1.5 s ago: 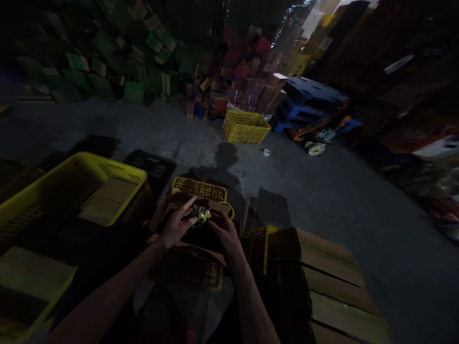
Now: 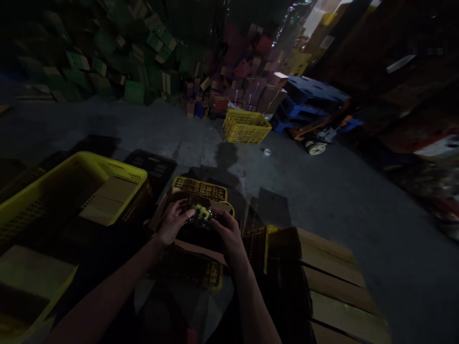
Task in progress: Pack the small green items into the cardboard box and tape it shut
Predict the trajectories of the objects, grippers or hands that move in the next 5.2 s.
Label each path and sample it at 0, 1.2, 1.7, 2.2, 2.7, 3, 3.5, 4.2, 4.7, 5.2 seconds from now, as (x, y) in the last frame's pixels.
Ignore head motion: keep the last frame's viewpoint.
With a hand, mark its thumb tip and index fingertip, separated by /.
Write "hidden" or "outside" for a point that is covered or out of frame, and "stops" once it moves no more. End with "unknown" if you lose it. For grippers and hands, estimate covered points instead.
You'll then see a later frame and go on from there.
small green item in clear wrapper: (202, 214) (204, 219) (205, 225) (203, 216) (203, 215) (203, 215) (209, 229) hidden hidden hidden
left hand: (194, 208)/(189, 199) (194, 211)/(198, 212) (199, 214)/(197, 210) (194, 209)/(192, 205) (196, 210)/(193, 204) (196, 211)/(192, 198) (198, 216)/(199, 209) (197, 215)/(199, 211) (195, 208)/(197, 205) (201, 217)/(203, 209)
right hand: (212, 219)/(212, 211) (212, 216)/(207, 213) (211, 214)/(208, 218) (215, 214)/(215, 215) (214, 214)/(214, 210) (214, 216)/(215, 212) (219, 224)/(215, 216) (200, 243)/(197, 246) (211, 217)/(209, 218) (221, 212)/(218, 215)

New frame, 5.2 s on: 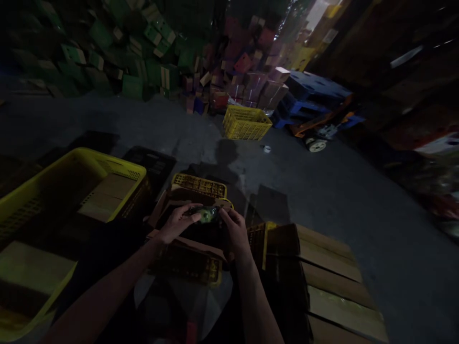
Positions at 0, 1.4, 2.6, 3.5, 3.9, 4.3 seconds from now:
small green item in clear wrapper: (208, 216) (208, 207) (204, 201) (206, 205) stops
left hand: (201, 213)/(203, 206) (205, 211)/(208, 201) (200, 204)/(194, 186) (203, 211)/(201, 193) (194, 198)/(197, 190) (195, 199)/(196, 189)
right hand: (221, 209)/(218, 212) (219, 209)/(215, 203) (216, 209)/(216, 204) (218, 210)/(219, 210) (216, 212)/(217, 209) (216, 211)/(217, 206)

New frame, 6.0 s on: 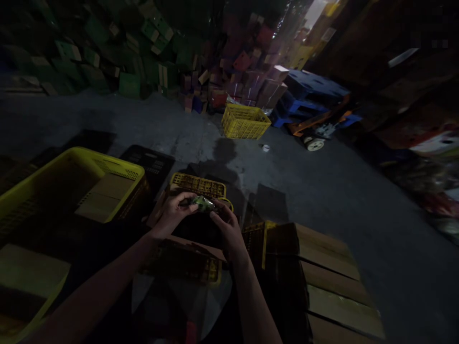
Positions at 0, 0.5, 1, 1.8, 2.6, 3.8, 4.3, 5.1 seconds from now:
left hand: (199, 204)/(198, 196) (203, 213)/(200, 188) (199, 204)/(200, 198) (199, 212)/(202, 200) (201, 216)/(206, 205) (202, 208)/(202, 200) (197, 201)/(199, 195) (194, 199)/(200, 198)

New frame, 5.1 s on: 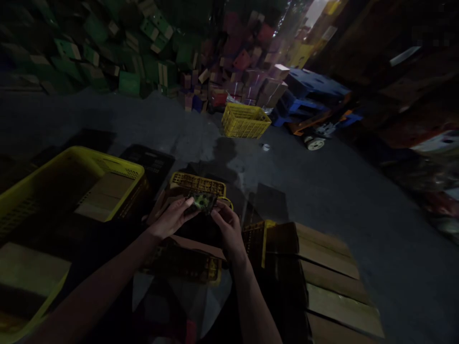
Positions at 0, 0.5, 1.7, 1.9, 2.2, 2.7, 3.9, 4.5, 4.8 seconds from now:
small green item in clear wrapper: (203, 203) (204, 203) (202, 207) (204, 209) (207, 209) (206, 216) (202, 204) (201, 205) (203, 210)
left hand: (194, 198)/(200, 197) (194, 200)/(196, 192) (196, 202)/(201, 200) (197, 205)/(203, 203) (199, 208)/(203, 207) (201, 207)/(206, 204) (195, 198)/(195, 197) (197, 204)/(198, 199) (199, 209)/(200, 198)

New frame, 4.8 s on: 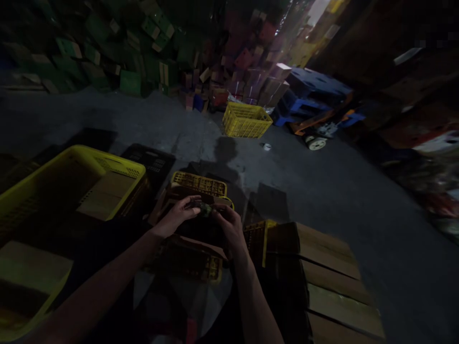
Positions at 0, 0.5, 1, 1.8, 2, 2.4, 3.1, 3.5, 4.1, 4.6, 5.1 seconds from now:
left hand: (200, 208)/(202, 197) (187, 225)/(193, 229) (183, 231)/(195, 226) (181, 231)/(188, 233) (186, 225)/(191, 225) (194, 206)/(195, 206) (199, 203)/(198, 194) (200, 208)/(199, 197) (201, 208)/(201, 197) stops
right hand: (214, 211)/(213, 207) (217, 222)/(211, 216) (218, 224)/(217, 224) (218, 232)/(215, 230) (217, 231)/(214, 229) (211, 219)/(215, 202) (218, 211)/(217, 211) (219, 210)/(218, 209) (220, 208)/(220, 200) (218, 211)/(218, 206) (214, 215)/(213, 203)

